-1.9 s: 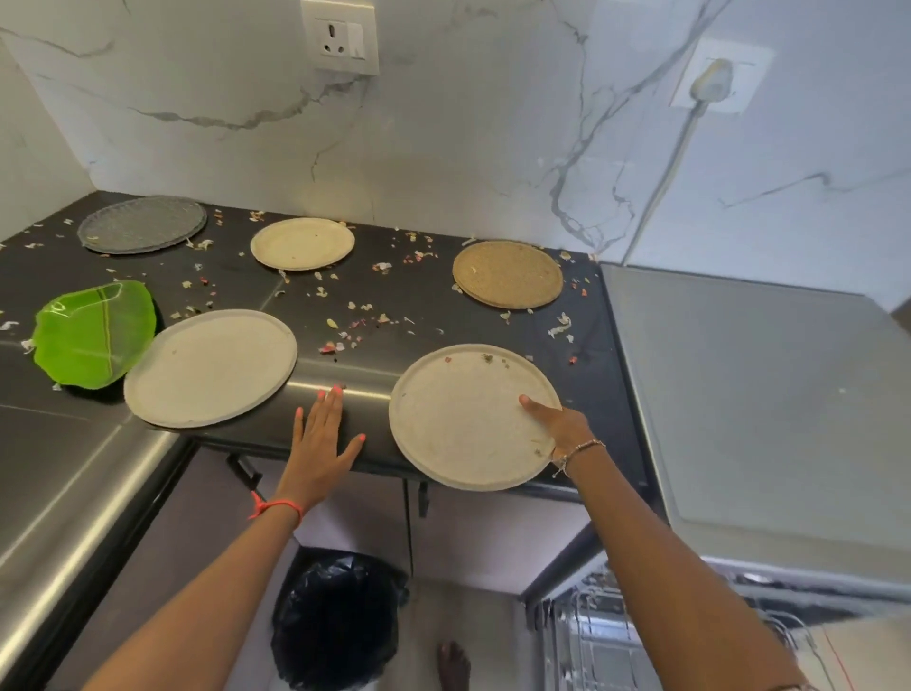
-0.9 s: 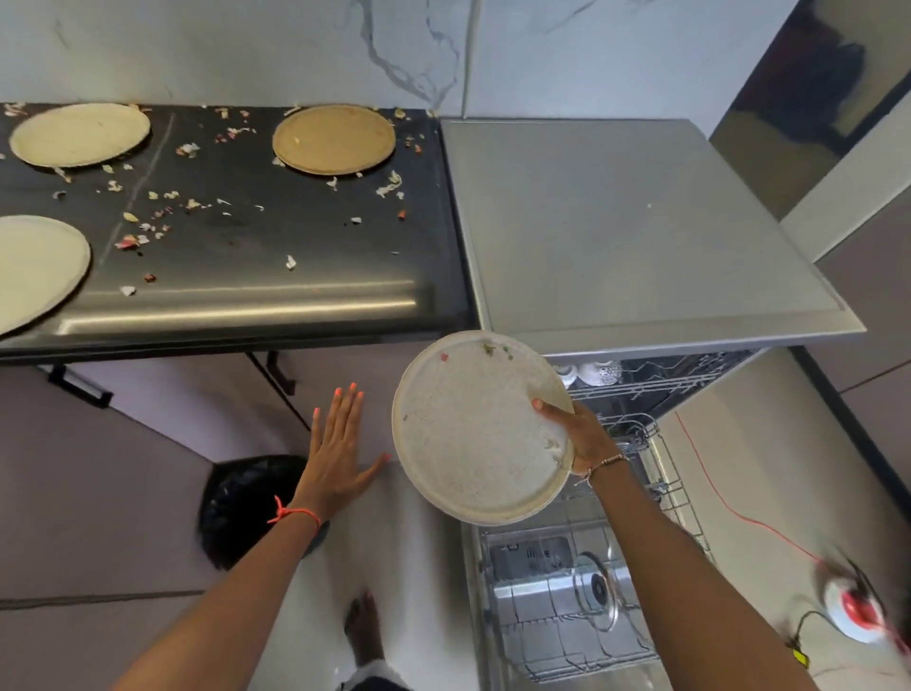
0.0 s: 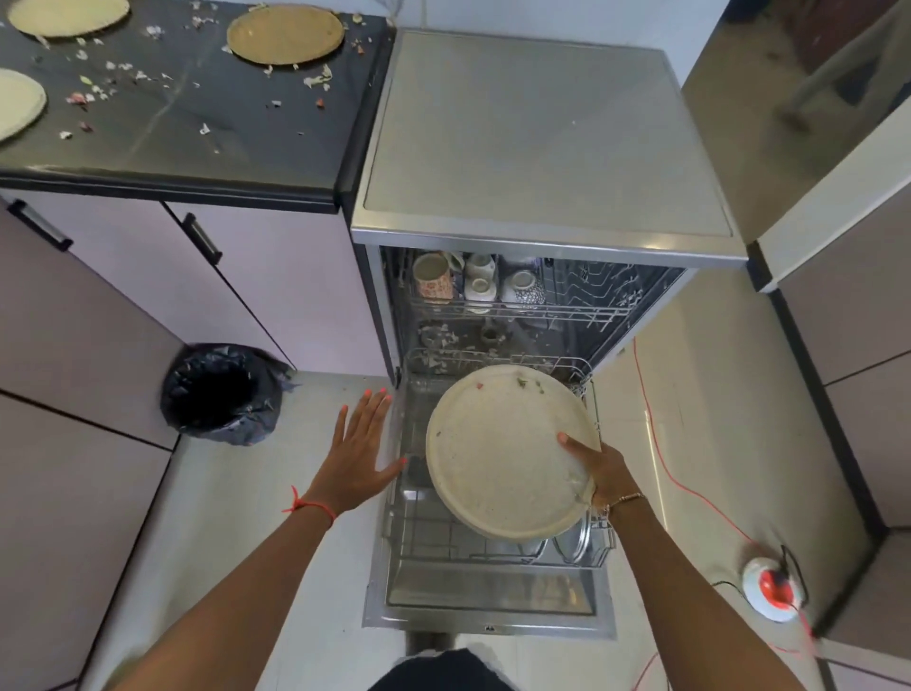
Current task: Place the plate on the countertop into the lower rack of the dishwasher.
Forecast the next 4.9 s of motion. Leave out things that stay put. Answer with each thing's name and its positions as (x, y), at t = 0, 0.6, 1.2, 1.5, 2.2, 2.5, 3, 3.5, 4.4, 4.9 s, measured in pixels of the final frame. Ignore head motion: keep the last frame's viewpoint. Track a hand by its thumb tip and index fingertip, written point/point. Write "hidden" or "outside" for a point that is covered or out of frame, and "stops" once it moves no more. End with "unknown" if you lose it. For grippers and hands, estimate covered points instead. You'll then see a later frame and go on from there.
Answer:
large off-white plate: (511, 452) (562, 465) (601, 404) (600, 400) (573, 405) stops
left hand: (409, 447)/(388, 395) (442, 471)/(424, 418) (450, 450)/(438, 410) (426, 456)/(413, 419) (411, 464)/(395, 429) (412, 465)/(396, 429) (420, 447)/(408, 412) (447, 428)/(434, 385) (435, 465)/(415, 409) (299, 426)/(272, 377)
right hand: (559, 440)/(561, 440) (606, 461)/(609, 460) (616, 400)/(623, 398) (608, 391)/(612, 391) (582, 388)/(586, 386) (578, 387)/(590, 384) (572, 402)/(590, 378) (528, 408)/(533, 380) (464, 442)/(462, 404) (322, 408)/(331, 376)

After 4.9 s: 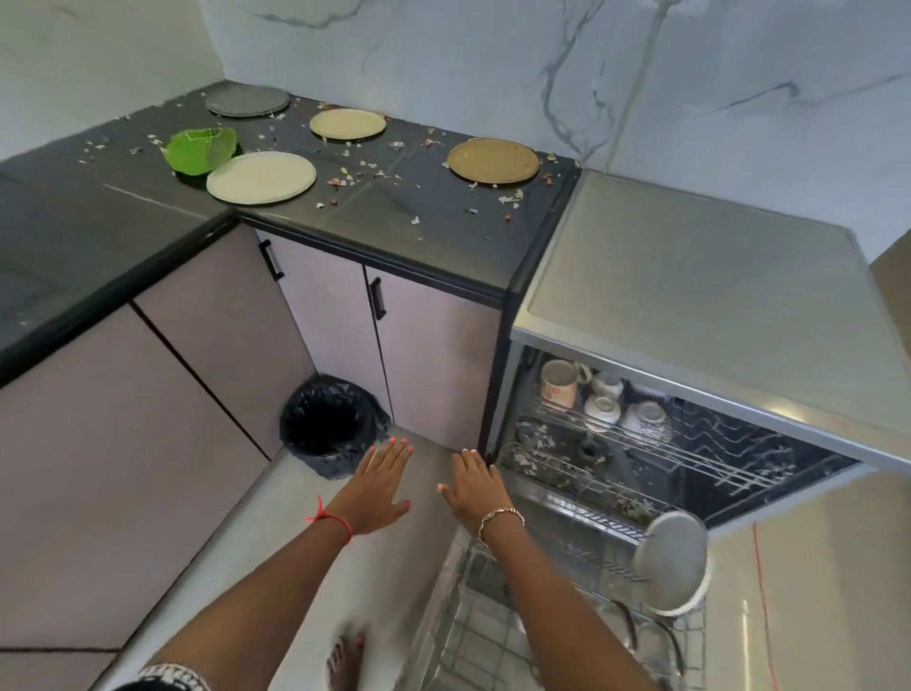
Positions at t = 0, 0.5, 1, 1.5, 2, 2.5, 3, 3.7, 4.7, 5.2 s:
large off-white plate: (260, 178) (260, 178) (260, 178) (260, 178) (260, 178) (266, 186) (289, 188) (311, 201) (393, 470) (539, 632)
left hand: (417, 491)/(406, 436) (299, 375)/(295, 332) (245, 305)/(232, 267) (216, 231)/(199, 205) (201, 200)/(183, 191) (200, 199)/(182, 188) (200, 206)/(184, 194) (222, 252)/(207, 227) (293, 504)/(283, 458) (410, 641)/(398, 574)
right hand: (442, 481)/(454, 452) (329, 367)/(352, 350) (294, 276)/(309, 270) (289, 184)/(300, 189) (294, 172)/(314, 166) (312, 176)/(322, 178) (321, 161)/(341, 185) (332, 194)/(353, 202) (427, 474)/(452, 470) (579, 652)/(597, 633)

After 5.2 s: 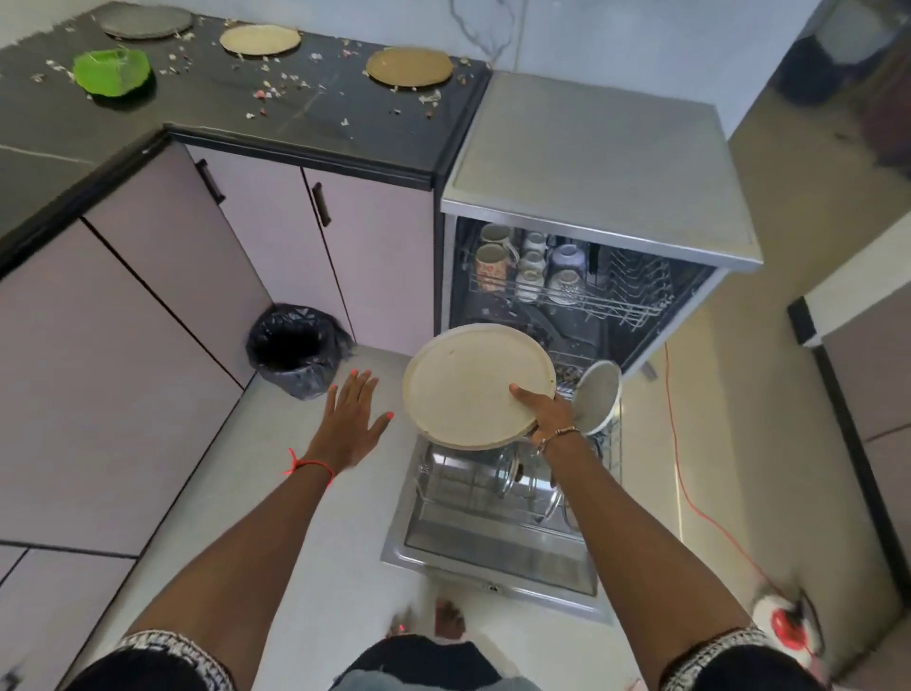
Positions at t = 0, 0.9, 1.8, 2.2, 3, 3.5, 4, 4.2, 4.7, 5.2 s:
large off-white plate: (478, 386) (576, 471) (608, 405) (599, 389) (589, 403) (586, 398) stops
left hand: (388, 410)/(372, 375) (482, 465)/(473, 426) (504, 395)/(487, 379) (470, 404)/(463, 381) (448, 413)/(441, 388) (465, 387)/(455, 361) (480, 331)/(465, 297) (461, 322)/(444, 286) (349, 300)/(333, 263) (262, 260)/(243, 223)
right hand: (505, 388)/(520, 386) (616, 485)/(628, 481) (624, 390)/(627, 387) (607, 370)/(614, 364) (596, 378)/(609, 367) (598, 375)/(605, 362) (569, 340)/(562, 337) (545, 322)/(536, 321) (422, 289)/(422, 291) (315, 246)/(321, 250)

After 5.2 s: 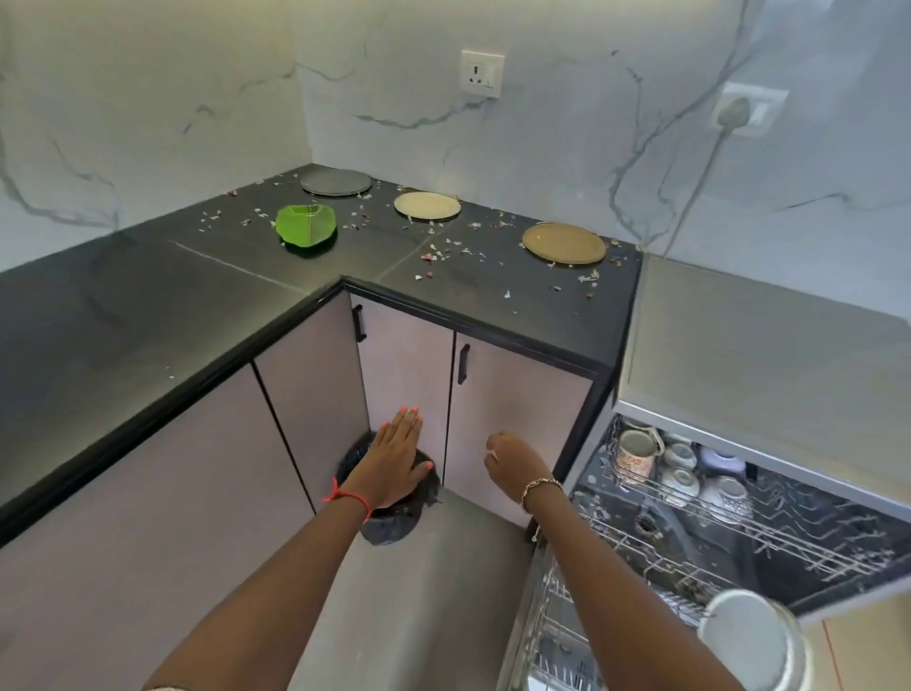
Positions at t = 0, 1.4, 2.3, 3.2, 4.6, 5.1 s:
brown speckled plate: (564, 244) (564, 244) (562, 244) (558, 252) (543, 454) (613, 550)
left hand: (430, 455)/(418, 408) (475, 256)/(474, 240) (484, 238)/(480, 234) (482, 255)/(478, 240) (441, 449)/(428, 399) (513, 547)/(493, 475)
right hand: (491, 449)/(491, 448) (551, 248)/(558, 257) (580, 254)/(584, 263) (577, 257)/(584, 261) (568, 475)/(582, 471) (649, 581)/(663, 573)

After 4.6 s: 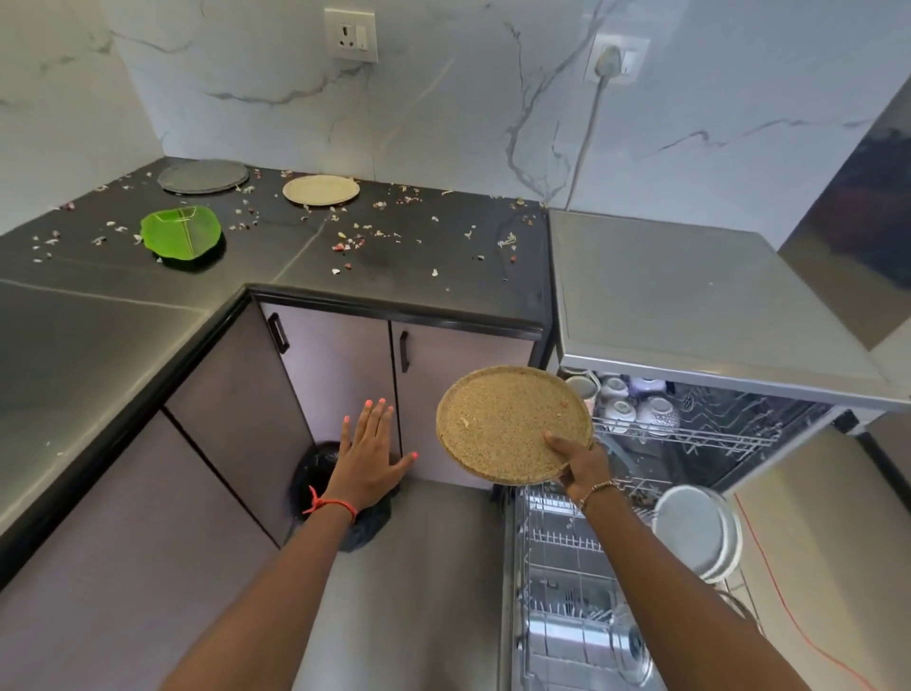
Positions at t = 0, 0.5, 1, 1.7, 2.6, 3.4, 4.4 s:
brown speckled plate: (512, 425) (590, 493) (723, 550) (750, 526) (683, 523) (675, 525) (672, 518)
left hand: (415, 448)/(387, 400) (509, 522)/(471, 458) (652, 575)/(617, 513) (659, 568)/(609, 520) (551, 580)/(533, 539) (556, 577)/(538, 537) (652, 548)/(618, 499)
right hand: (541, 438)/(552, 431) (629, 512)/(638, 501) (784, 566)/(775, 554) (782, 534)/(780, 522) (702, 519)/(703, 506) (701, 519)/(709, 501) (717, 537)/(710, 517)

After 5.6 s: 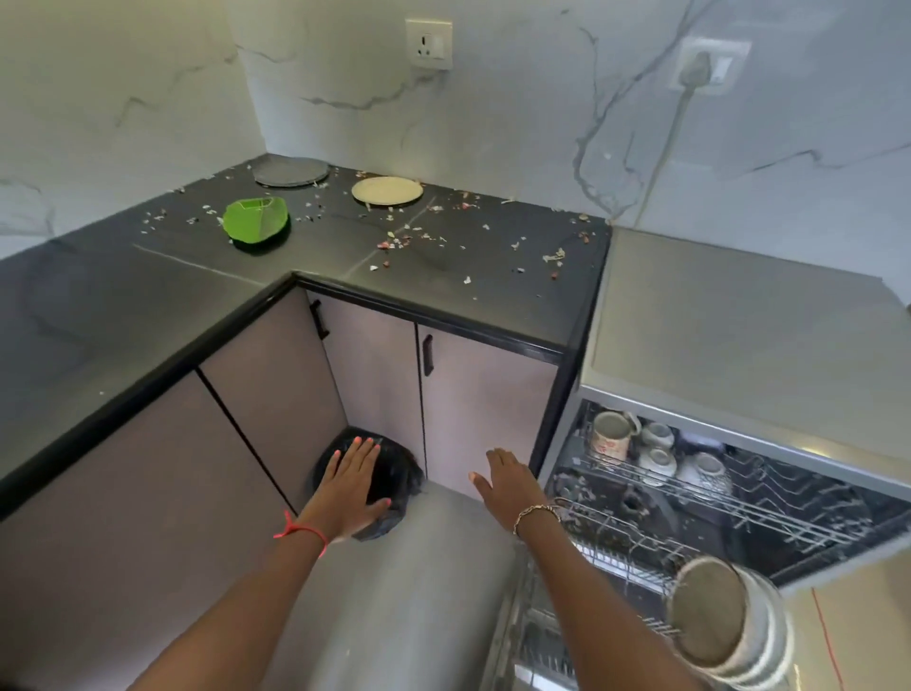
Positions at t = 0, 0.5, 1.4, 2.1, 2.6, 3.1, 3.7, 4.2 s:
small cream plate: (387, 189) (387, 189) (387, 189) (387, 189) (387, 189) (384, 188) (398, 181) (426, 189)
left hand: (390, 491)/(375, 435) (349, 426)/(331, 381) (324, 275)/(307, 247) (332, 227)/(324, 210) (352, 199)/(340, 192) (350, 199)/(340, 193) (352, 204)/(343, 193) (360, 212)/(353, 196)
right hand: (474, 471)/(489, 450) (418, 407)/(432, 392) (384, 244)/(390, 241) (391, 202)/(404, 206) (407, 184)/(424, 183) (414, 195)/(421, 199) (411, 181)/(421, 191) (442, 192)/(451, 198)

